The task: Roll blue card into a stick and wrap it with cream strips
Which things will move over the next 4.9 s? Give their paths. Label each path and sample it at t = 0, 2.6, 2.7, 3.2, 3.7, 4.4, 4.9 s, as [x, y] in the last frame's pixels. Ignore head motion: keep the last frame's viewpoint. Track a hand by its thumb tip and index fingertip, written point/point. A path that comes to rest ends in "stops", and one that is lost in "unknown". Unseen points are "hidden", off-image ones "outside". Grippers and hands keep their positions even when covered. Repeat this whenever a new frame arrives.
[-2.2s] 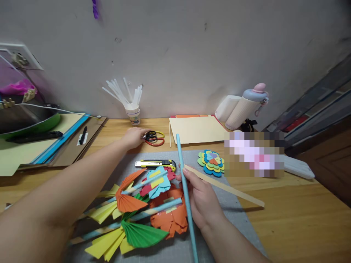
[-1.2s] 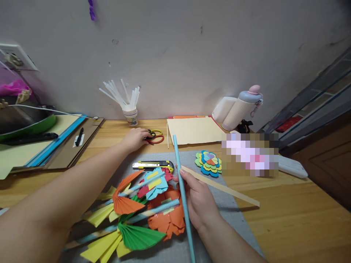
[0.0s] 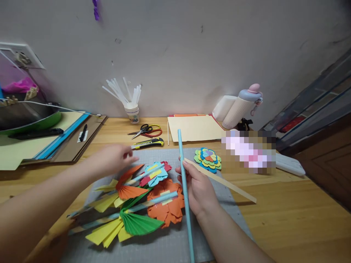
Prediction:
rolled blue card stick: [185, 194] [181, 199] [177, 206] [160, 219] [158, 222] [145, 220] [153, 215]
cream paper strip: [221, 180] [212, 181] [203, 181] [183, 189] [176, 193] [180, 206] [179, 194]
right hand: [184, 161]/[182, 162] [175, 166]/[172, 164] [169, 171]/[166, 170] [151, 194]/[146, 200] [150, 201]/[147, 211] [144, 213]/[150, 211] [148, 198]/[152, 203]

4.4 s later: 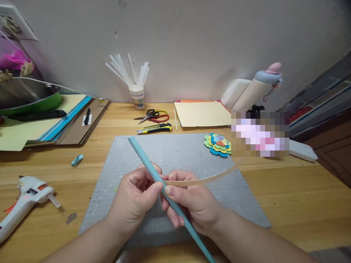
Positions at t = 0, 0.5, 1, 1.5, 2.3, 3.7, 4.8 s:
rolled blue card stick: [167, 194] [174, 190] [174, 192] [179, 191] [174, 196] [172, 203] [169, 218]
cream paper strip: [204, 180] [201, 169] [234, 208] [201, 166] [200, 168] [192, 168] [182, 175]
white hot glue gun: [26, 202] [26, 202] [26, 202] [26, 202] [26, 202] [26, 202] [16, 235]
left hand: [163, 184]/[163, 182] [163, 169]/[158, 168] [164, 172]/[161, 180] [148, 167]/[150, 182] [155, 163]/[162, 166] [154, 170]/[156, 171] [39, 238]/[68, 229]
right hand: [167, 187]/[170, 187] [169, 174]/[170, 180] [161, 183]/[173, 179] [172, 165]/[165, 178] [166, 170]/[157, 176] [161, 190]/[157, 202] [152, 202]/[149, 204]

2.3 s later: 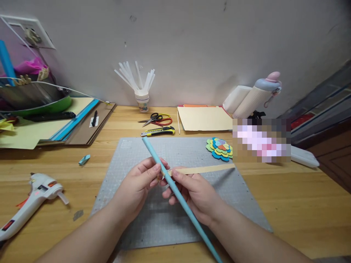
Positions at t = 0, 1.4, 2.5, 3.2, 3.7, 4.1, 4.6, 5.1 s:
rolled blue card stick: [178, 195] [176, 201] [173, 216] [172, 220] [172, 219] [173, 214] [171, 214] [170, 213]
cream paper strip: [203, 169] [195, 169] [186, 176] [195, 172] [188, 174] [193, 172] [199, 176] [196, 175]
white hot glue gun: [35, 199] [35, 199] [42, 220] [135, 210] [133, 209] [107, 221] [114, 221] [117, 222]
left hand: [161, 163]/[167, 167] [160, 170]/[161, 171] [60, 225]/[82, 220] [135, 227]/[138, 205] [133, 223]/[136, 206] [110, 232]/[113, 216] [117, 237]/[119, 223] unknown
right hand: [171, 170]/[162, 176] [167, 189]/[162, 200] [158, 200]/[154, 202] [151, 212]/[154, 208] [153, 210]/[153, 206] [157, 201]/[152, 197] [155, 203]/[154, 200] [154, 206]/[154, 201]

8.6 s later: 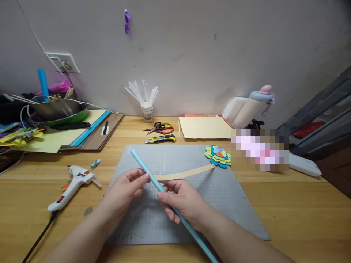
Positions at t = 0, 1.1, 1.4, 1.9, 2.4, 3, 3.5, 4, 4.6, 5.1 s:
rolled blue card stick: [169, 202] [156, 194] [155, 191] [155, 189] [149, 184] [149, 180] stops
cream paper strip: [184, 175] [177, 166] [178, 168] [180, 172] [181, 174] [177, 174] [178, 172] [181, 173] [184, 171] [186, 172]
left hand: [152, 175]/[150, 181] [139, 169]/[140, 169] [140, 169]/[140, 170] [141, 168]/[139, 172] [139, 168]/[135, 175] [138, 166]/[135, 165] [138, 166]/[135, 165] stops
right hand: [156, 195]/[155, 194] [190, 157]/[179, 157] [189, 159]/[177, 161] [186, 163]/[174, 165] [187, 166]/[171, 169] [181, 167]/[169, 169] [182, 166]/[170, 168] [180, 169]/[166, 171] [184, 166]/[170, 168] [181, 171]/[166, 173]

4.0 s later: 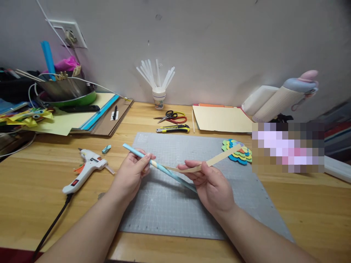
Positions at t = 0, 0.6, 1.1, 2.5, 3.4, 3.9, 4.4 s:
rolled blue card stick: [165, 169] [166, 169] [166, 169] [166, 169] [170, 174] [177, 177] [179, 169]
cream paper strip: [203, 166] [207, 164] [211, 166] [212, 161] [201, 168] [216, 167] [242, 202]
left hand: [153, 154]/[145, 155] [154, 155]/[148, 153] [154, 154]/[146, 154] [154, 157]/[150, 156] [156, 145]/[153, 147] [155, 143]/[149, 148] [177, 162]/[177, 170]
right hand: [202, 162]/[186, 163] [207, 159]/[191, 160] [205, 164]/[187, 166] [206, 161]/[189, 165] [201, 160]/[189, 166] [190, 183]/[179, 166] [185, 178]/[182, 170]

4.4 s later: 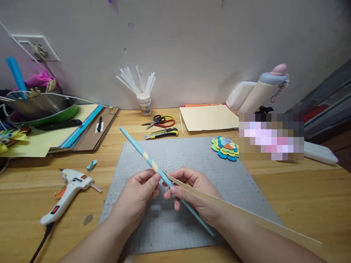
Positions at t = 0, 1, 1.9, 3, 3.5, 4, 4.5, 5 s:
rolled blue card stick: [166, 180] [167, 187] [182, 169] [173, 192] stops
cream paper strip: [230, 207] [207, 178] [181, 123] [138, 165] [128, 170] [138, 164] [139, 168] [128, 195]
white hot glue gun: [70, 191] [70, 191] [70, 191] [70, 191] [70, 191] [70, 191] [24, 209] [128, 226]
left hand: [163, 173]/[165, 180] [147, 161]/[153, 161] [179, 195]/[180, 187] [160, 170]/[163, 171] [151, 170]/[151, 179] [65, 203]/[47, 206] [65, 218]/[62, 218] [132, 241]/[132, 224]
right hand: [171, 190]/[169, 181] [171, 191]/[168, 185] [191, 159]/[184, 158] [169, 185]/[171, 190] [171, 185]/[170, 188] [172, 184]/[175, 184] [172, 183]/[175, 182] [170, 188]/[173, 191]

